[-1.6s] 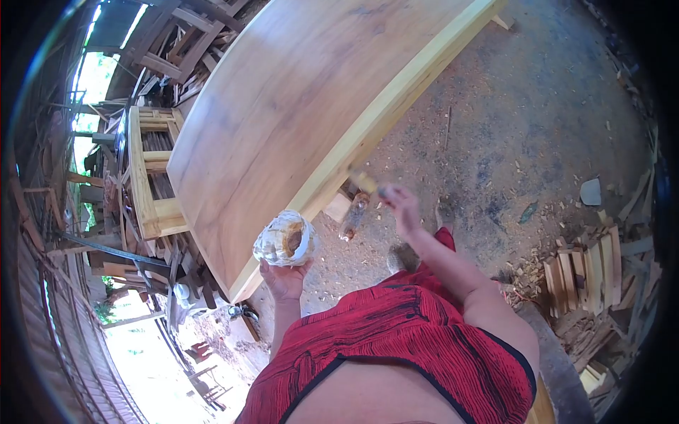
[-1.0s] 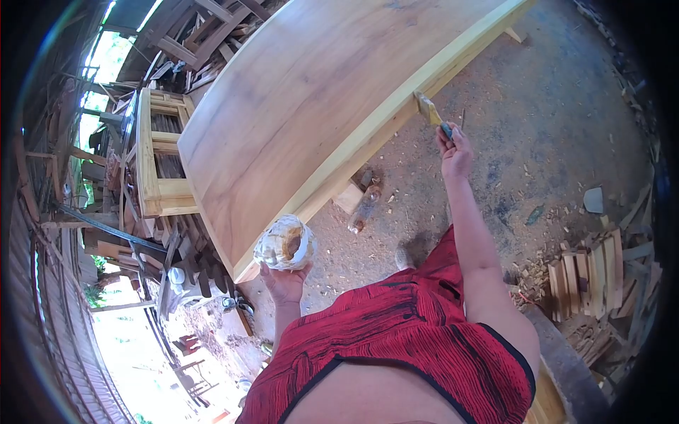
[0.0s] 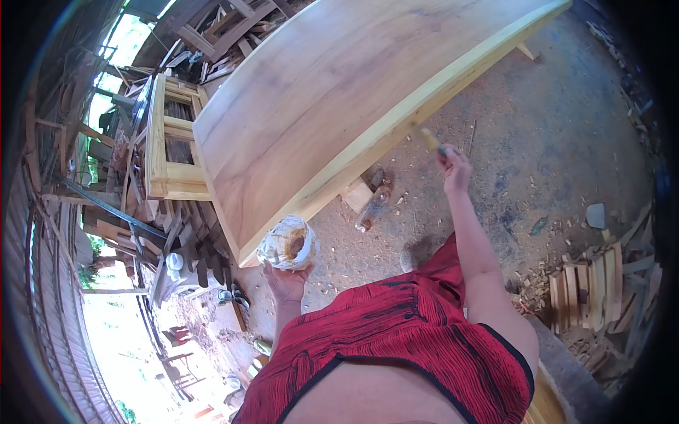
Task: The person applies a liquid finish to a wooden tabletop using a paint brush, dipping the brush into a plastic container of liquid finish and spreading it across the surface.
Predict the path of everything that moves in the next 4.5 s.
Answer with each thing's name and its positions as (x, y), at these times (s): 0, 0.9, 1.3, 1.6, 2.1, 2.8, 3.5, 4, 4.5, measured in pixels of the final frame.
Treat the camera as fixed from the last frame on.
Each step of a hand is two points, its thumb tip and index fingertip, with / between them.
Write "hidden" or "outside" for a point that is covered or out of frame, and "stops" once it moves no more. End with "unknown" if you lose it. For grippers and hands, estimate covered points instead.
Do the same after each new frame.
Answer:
yellow-handled paint brush: (434, 144) (325, 236) (360, 183) (394, 134) (341, 180) (349, 213) (459, 115) (362, 190) (417, 82)
white plastic container of finish: (287, 245) (324, 237) (313, 244) (291, 251) (274, 251) (275, 247) (300, 215) (297, 212) (264, 215)
left hand: (265, 261)/(280, 245) (308, 249)/(312, 233) (293, 254)/(309, 244) (270, 264)/(287, 250) (254, 269)/(267, 255) (254, 263)/(267, 247) (274, 228)/(290, 216) (271, 226)/(285, 215) (239, 230)/(255, 218)
right hand: (444, 150)/(443, 146) (327, 239)/(328, 234) (378, 176)/(372, 174) (385, 148)/(389, 149) (353, 174)/(351, 171) (354, 234)/(352, 228) (457, 134)/(457, 129) (376, 209)/(370, 204) (422, 94)/(419, 91)

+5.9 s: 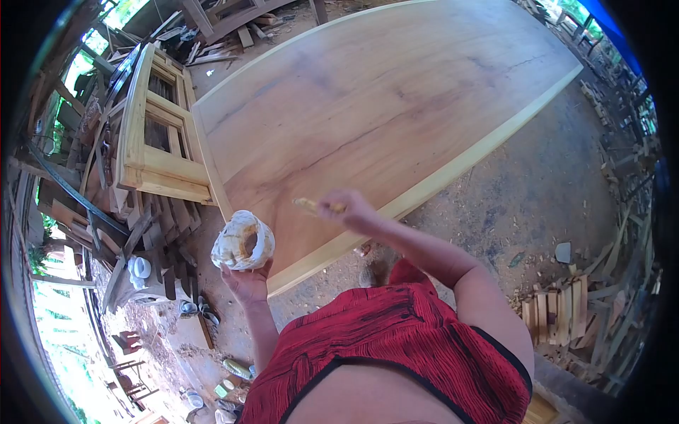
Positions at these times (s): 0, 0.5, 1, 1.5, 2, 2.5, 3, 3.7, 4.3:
yellow-handled paint brush: (317, 207) (415, 107) (420, 79) (361, 133) (427, 44) (339, 67) (374, 26) (321, 100) (319, 224)
white plastic container of finish: (243, 243) (250, 226) (260, 216) (276, 188) (271, 193) (278, 173) (267, 198) (258, 215) (254, 233)
left hand: (221, 263)/(232, 243) (229, 250)/(238, 228) (241, 242)/(245, 222) (256, 210)/(257, 197) (253, 212)/(257, 203) (258, 190)/(261, 185) (248, 214)/(255, 209) (247, 237)/(247, 226) (250, 251)/(246, 242)
right hand: (326, 204)/(327, 203) (410, 121)/(410, 118) (421, 82)/(419, 81) (370, 144)/(367, 142) (418, 44)/(419, 44) (344, 52)/(343, 57) (367, 27)/(368, 25) (322, 104)/(321, 103) (322, 223)/(320, 222)

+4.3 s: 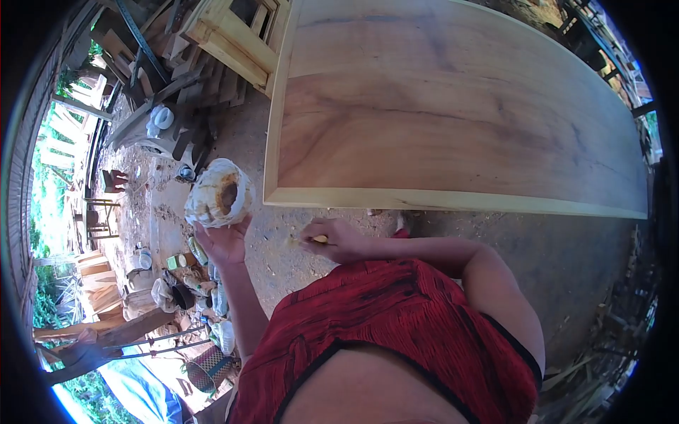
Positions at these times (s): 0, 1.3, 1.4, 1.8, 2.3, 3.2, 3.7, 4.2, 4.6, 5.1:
yellow-handled paint brush: (306, 241) (354, 86) (308, 128) (341, 108) (293, 238) (566, 276) (387, 223) (635, 262) (542, 158) (641, 242)
white plastic container of finish: (219, 195) (219, 198) (219, 198) (218, 198) (214, 195) (180, 247) (190, 249) (316, 161) (412, 139) (457, 128)
right hand: (310, 242)/(310, 237) (351, 90)/(356, 86) (306, 147)/(303, 150) (345, 121)/(346, 117) (298, 238)/(299, 234) (558, 282)/(557, 274) (408, 214)/(404, 206) (640, 264)/(637, 260) (550, 161)/(551, 161) (644, 241)/(645, 240)

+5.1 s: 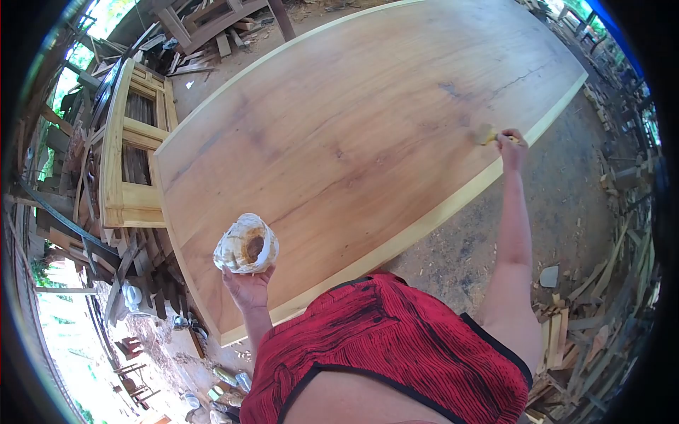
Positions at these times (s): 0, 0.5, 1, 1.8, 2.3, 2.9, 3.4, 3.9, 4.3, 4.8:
yellow-handled paint brush: (494, 137) (354, 108) (340, 84) (442, 92) (298, 172) (391, 179) (192, 303) (211, 217) (147, 315) (169, 332)
white plastic container of finish: (246, 246) (243, 247) (243, 240) (254, 232) (248, 261) (212, 298) (180, 327) (183, 333) (186, 330) (179, 321)
left hand: (222, 267)/(234, 247) (220, 268)/(231, 250) (222, 259)/(232, 245) (229, 253)/(241, 236) (226, 280)/(237, 263) (194, 321)/(204, 301) (172, 342)/(179, 327) (175, 349)/(185, 334) (177, 343)/(186, 330) (172, 336)/(175, 319)
right hand: (497, 133)/(498, 131) (347, 112)/(346, 109) (350, 81)/(351, 81) (433, 97)/(435, 93) (304, 165)/(304, 164) (384, 185)/(387, 180) (196, 300)/(196, 298) (209, 226)/(208, 224) (148, 311)/(150, 311) (170, 335)/(170, 331)

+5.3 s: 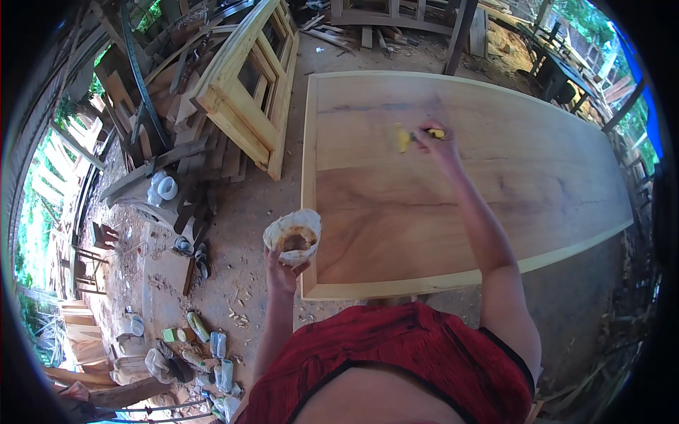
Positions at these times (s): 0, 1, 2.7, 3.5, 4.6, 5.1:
yellow-handled paint brush: (416, 137) (358, 145) (401, 215) (506, 296) (518, 318) (406, 344)
white plastic container of finish: (293, 236) (279, 250) (272, 260) (320, 301) (370, 347) (405, 340)
left hand: (274, 247)/(281, 237) (258, 263)/(270, 254) (249, 272)/(261, 261) (298, 317)/(302, 293) (358, 368)/(350, 335) (397, 357)/(390, 326)
right hand: (417, 130)/(417, 131) (366, 139)/(366, 138) (399, 228)/(397, 228) (499, 304)/(498, 302) (511, 333)/(515, 327) (416, 350)/(414, 343)

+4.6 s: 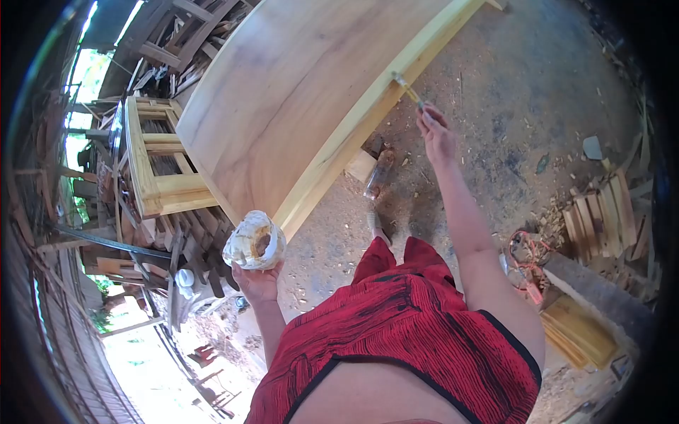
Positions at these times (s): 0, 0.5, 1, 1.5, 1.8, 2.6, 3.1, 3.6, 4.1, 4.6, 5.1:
yellow-handled paint brush: (415, 98) (334, 217) (417, 120) (303, 265) (307, 243) (293, 270) (323, 214) (250, 282) (257, 192) (199, 305) (209, 306)
white plastic container of finish: (255, 243) (277, 216) (269, 234) (252, 266) (234, 287) (232, 294) (231, 296) (230, 301) (237, 301) (232, 302) (224, 296)
left hand: (232, 262)/(242, 245) (249, 234)/(260, 217) (243, 250)/(255, 233) (230, 282)/(242, 264) (215, 302)/(226, 285) (214, 309)/(225, 291) (215, 311)/(227, 294) (216, 315)/(228, 299) (226, 314)/(239, 301) (222, 311)/(229, 300) (215, 308)/(223, 292)
right hand: (427, 116)/(427, 106) (353, 215)/(348, 211) (435, 132)/(431, 125) (318, 256)/(315, 254) (328, 239)/(323, 235) (310, 266)/(307, 263) (339, 225)/(337, 217) (254, 284)/(253, 278) (253, 196)/(255, 190) (193, 296)/(193, 293) (207, 304)/(207, 302)

